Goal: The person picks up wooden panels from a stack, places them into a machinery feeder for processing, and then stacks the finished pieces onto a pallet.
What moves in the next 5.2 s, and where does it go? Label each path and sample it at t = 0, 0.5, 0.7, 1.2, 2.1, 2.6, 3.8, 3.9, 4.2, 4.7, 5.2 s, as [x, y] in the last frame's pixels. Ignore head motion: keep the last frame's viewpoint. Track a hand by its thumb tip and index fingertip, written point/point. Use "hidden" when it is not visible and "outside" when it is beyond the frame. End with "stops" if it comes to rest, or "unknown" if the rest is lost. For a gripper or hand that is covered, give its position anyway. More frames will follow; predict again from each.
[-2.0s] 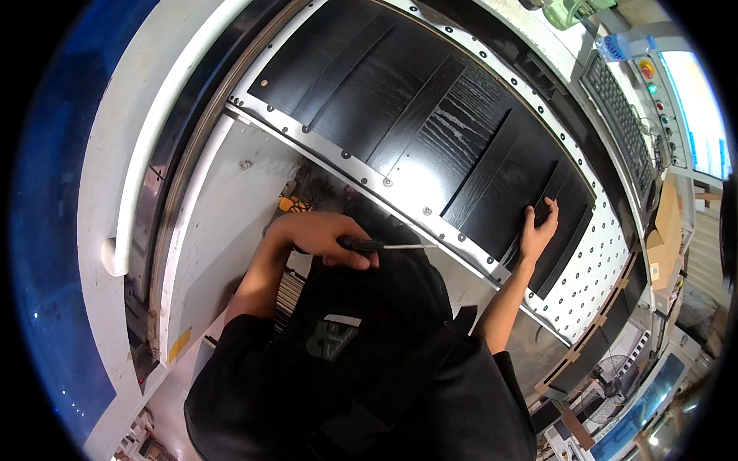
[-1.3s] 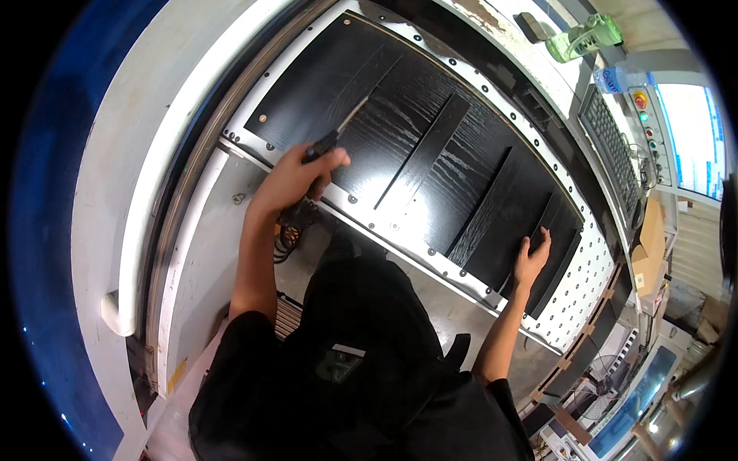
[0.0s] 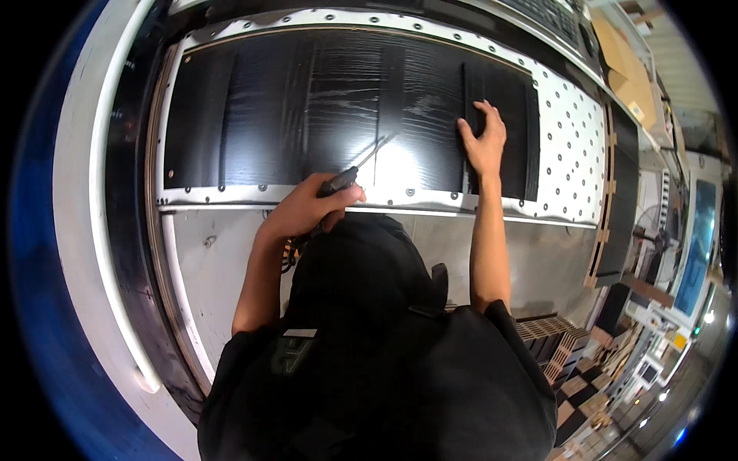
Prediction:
black wood-grain panel with slats: [352, 109] [352, 109] [352, 109] [352, 109] [352, 109] [352, 109] [359, 101] [361, 99] [381, 138] [459, 153] [561, 233]
air blow gun with coiled hose: [343, 180] [389, 222] [378, 228] [363, 229] [280, 239] [188, 257] hidden hidden hidden hidden hidden
left hand: [359, 186]/[360, 201] [406, 245]/[404, 244] [393, 252]/[392, 249] [379, 250]/[378, 246] [297, 249]/[305, 246] [201, 249]/[212, 252] [196, 154]/[170, 148] [195, 151]/[175, 149] [216, 152]/[190, 155] [302, 144]/[269, 142] [549, 165]/[540, 146]
right hand: [462, 123]/[478, 105] [454, 122]/[471, 106] [456, 121]/[470, 107] [516, 131]/[499, 118] [504, 127]/[491, 124] [506, 124]/[493, 122] [506, 155]/[529, 150] [504, 156]/[525, 151] [507, 214]/[527, 210] [567, 249]/[560, 245] [585, 334]/[582, 333]

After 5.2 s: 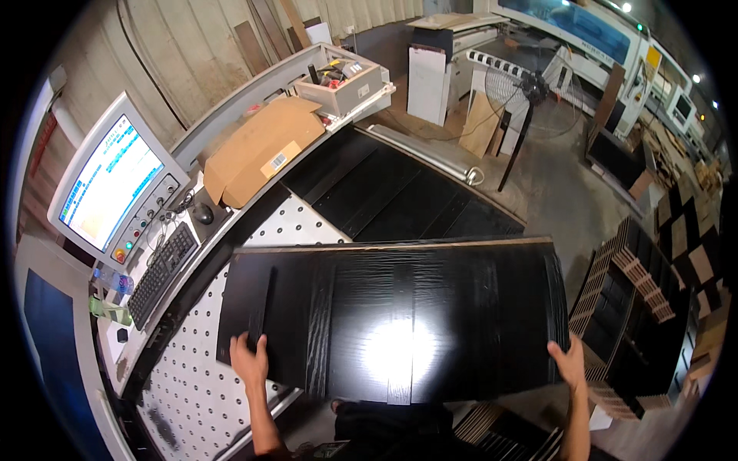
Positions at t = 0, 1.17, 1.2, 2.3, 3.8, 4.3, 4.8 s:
black wood-grain panel with slats: [386, 323] [422, 217] [418, 217] [391, 229] [328, 232] stops
clear water bottle with blue label: [115, 280] [115, 280] [115, 280] [115, 280] [113, 271] [114, 265] outside
blue bottle cap: [97, 273] [97, 273] [97, 273] [97, 273] [97, 268] [98, 257] outside
left hand: [264, 338]/[248, 335] [351, 250]/[345, 234] [344, 251]/[338, 235] [321, 371]/[304, 356] [364, 460]/[371, 460] outside outside
right hand: [548, 343]/[555, 332] [505, 298]/[525, 286] [504, 296]/[523, 284] [491, 270]/[487, 265] [113, 283]/[113, 252] [113, 276]/[114, 251] outside

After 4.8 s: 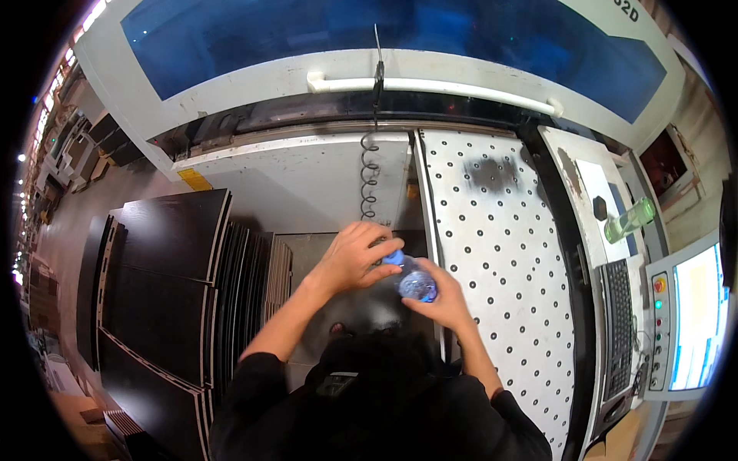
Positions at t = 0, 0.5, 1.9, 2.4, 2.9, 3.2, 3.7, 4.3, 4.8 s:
clear water bottle with blue label: [415, 281] [369, 299] [378, 289] [392, 290] [444, 289] [464, 335] [461, 402] hidden hidden
blue bottle cap: [393, 257] hidden hidden hidden hidden [194, 215] [241, 210] [276, 216] [294, 215]
left hand: [397, 268]/[399, 244] [358, 267]/[343, 268] unknown
right hand: [408, 301]/[421, 261] [363, 318]/[379, 283] [364, 308]/[393, 275] [375, 308]/[411, 277] [420, 303]/[470, 272] [440, 320]/[530, 308] [417, 325]/outside unknown

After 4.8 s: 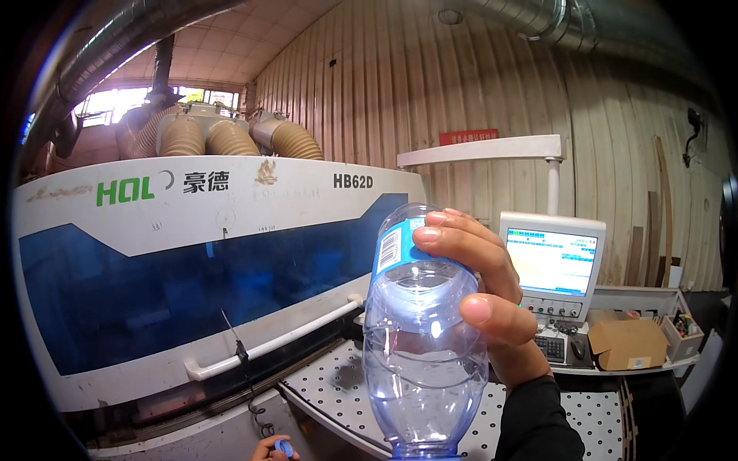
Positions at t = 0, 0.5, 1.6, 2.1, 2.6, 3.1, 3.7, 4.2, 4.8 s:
clear water bottle with blue label: [424, 328] [431, 323] [357, 434] outside outside outside outside [367, 437] [491, 303]
blue bottle cap: [284, 447] [282, 442] [286, 456] [325, 450] [316, 450] [298, 448] [302, 460] [356, 397] [496, 286]
left hand: [277, 447]/[286, 438] [281, 443]/[288, 434] outside/[285, 455] outside/[319, 457] outside/[316, 455] [279, 457]/[288, 452] outside [306, 452]/[301, 441] [331, 438]/[324, 433]
right hand: [396, 332]/[443, 298] [386, 335]/[460, 287] [368, 454]/[351, 408] outside/[358, 455] outside outside outside [371, 446]/[367, 423] [484, 307]/[501, 297]

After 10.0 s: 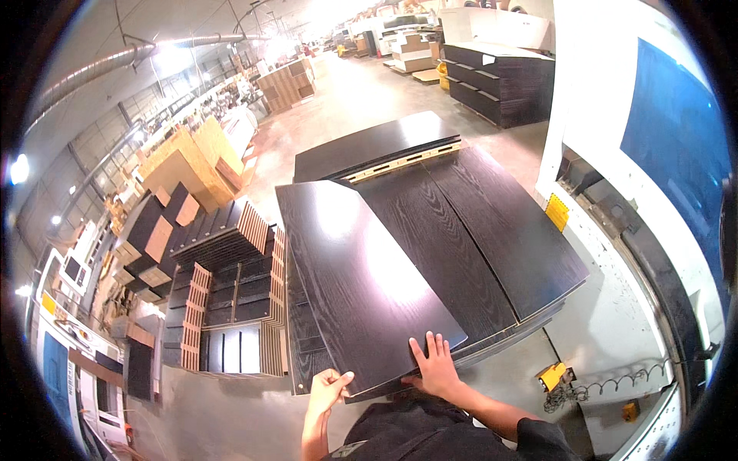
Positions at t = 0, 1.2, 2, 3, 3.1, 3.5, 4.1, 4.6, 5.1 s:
black wood-grain panel with slats: [363, 282] [417, 251] [490, 300] [511, 380] [513, 385] [542, 454] outside outside hidden
left hand: [351, 373]/[341, 383] [459, 342]/[452, 320] [494, 369]/[507, 351] [461, 283]/[461, 267] [464, 285]/[463, 269] [520, 329]/[522, 313] [604, 452]/[617, 439] [657, 424]/[668, 411] [641, 439]/[657, 411]
right hand: [406, 378]/[414, 338] [464, 336]/[474, 324] [566, 365]/[565, 360] outside outside outside outside unknown

